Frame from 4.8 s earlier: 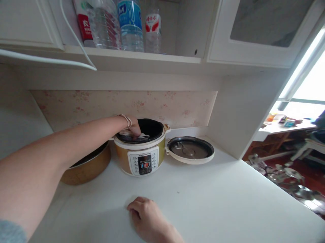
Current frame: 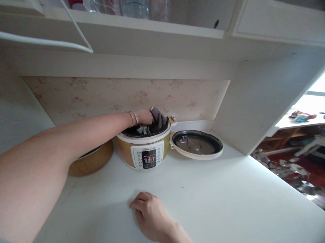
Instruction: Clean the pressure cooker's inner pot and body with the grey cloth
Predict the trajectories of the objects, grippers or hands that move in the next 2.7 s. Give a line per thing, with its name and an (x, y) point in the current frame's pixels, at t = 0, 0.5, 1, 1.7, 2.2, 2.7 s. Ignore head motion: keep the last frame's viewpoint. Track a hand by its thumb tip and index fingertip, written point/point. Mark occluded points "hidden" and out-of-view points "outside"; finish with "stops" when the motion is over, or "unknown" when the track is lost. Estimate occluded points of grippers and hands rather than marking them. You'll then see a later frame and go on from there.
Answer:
grey cloth: (156, 122) (134, 127) (157, 120) (204, 102) (242, 213) (207, 212)
left hand: (147, 123)/(148, 125) (149, 125)/(150, 123) (162, 120)/(161, 119) (193, 105)/(200, 93) (235, 191)/(229, 177) (151, 187)/(154, 180)
right hand: (138, 210)/(128, 211) (137, 211)/(128, 212) (138, 211)/(127, 211) (136, 207)/(126, 209) (127, 208)/(130, 201) (134, 212)/(126, 215)

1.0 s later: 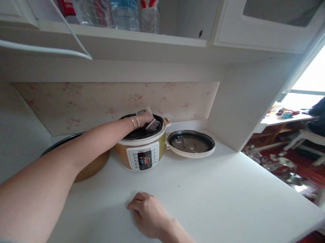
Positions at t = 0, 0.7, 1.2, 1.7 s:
grey cloth: (151, 122) (192, 104) (230, 203) (200, 205)
left hand: (157, 122)/(156, 121) (183, 107)/(189, 96) (225, 184)/(220, 172) (148, 187)/(150, 180)
right hand: (136, 211)/(125, 212) (134, 208)/(124, 211) (125, 209)/(128, 202) (132, 213)/(124, 216)

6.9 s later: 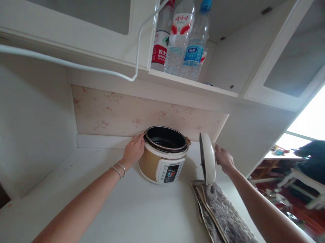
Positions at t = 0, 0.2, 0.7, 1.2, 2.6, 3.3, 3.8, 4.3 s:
white and brown pressure cooker lid: (207, 159) (207, 149) (170, 138) (165, 140) stops
right hand: (217, 144)/(214, 151) (212, 131)/(212, 136) (164, 120)/(169, 120) (158, 122)/(164, 120) (161, 122)/(165, 121) (162, 123)/(166, 122) (164, 124)/(166, 122) (161, 123)/(165, 122)

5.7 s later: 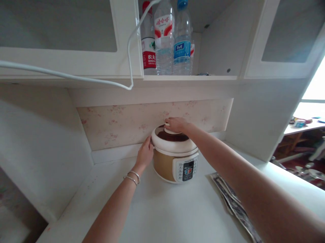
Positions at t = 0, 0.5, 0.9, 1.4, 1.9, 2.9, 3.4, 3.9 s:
grey cloth: (233, 204) (233, 204) (233, 204) (233, 204) (233, 204) (237, 167) (179, 124) (173, 122)

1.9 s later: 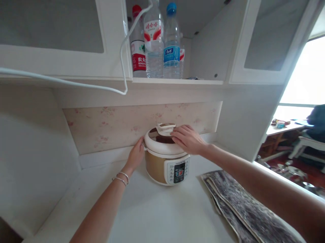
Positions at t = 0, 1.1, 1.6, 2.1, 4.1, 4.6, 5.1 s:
grey cloth: (239, 208) (225, 168) (169, 127) (163, 125) hidden (159, 142) (169, 169)
right hand: (174, 140)/(170, 137) (234, 158)/(228, 159) (170, 118)/(168, 119) (159, 120)/(162, 126) (181, 199)/(178, 203) (182, 201)/(177, 203) (183, 202)/(178, 204)

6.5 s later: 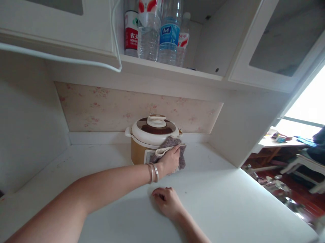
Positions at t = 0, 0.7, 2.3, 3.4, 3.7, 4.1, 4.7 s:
grey cloth: (171, 153) (169, 162) (149, 132) (139, 125) (143, 134) (155, 124) (165, 125)
left hand: (176, 164)/(180, 159) (173, 170)/(177, 163) (141, 125)/(140, 125) (149, 115)/(149, 117) (153, 126)/(152, 126) (168, 116)/(165, 116) (185, 127)/(181, 126)

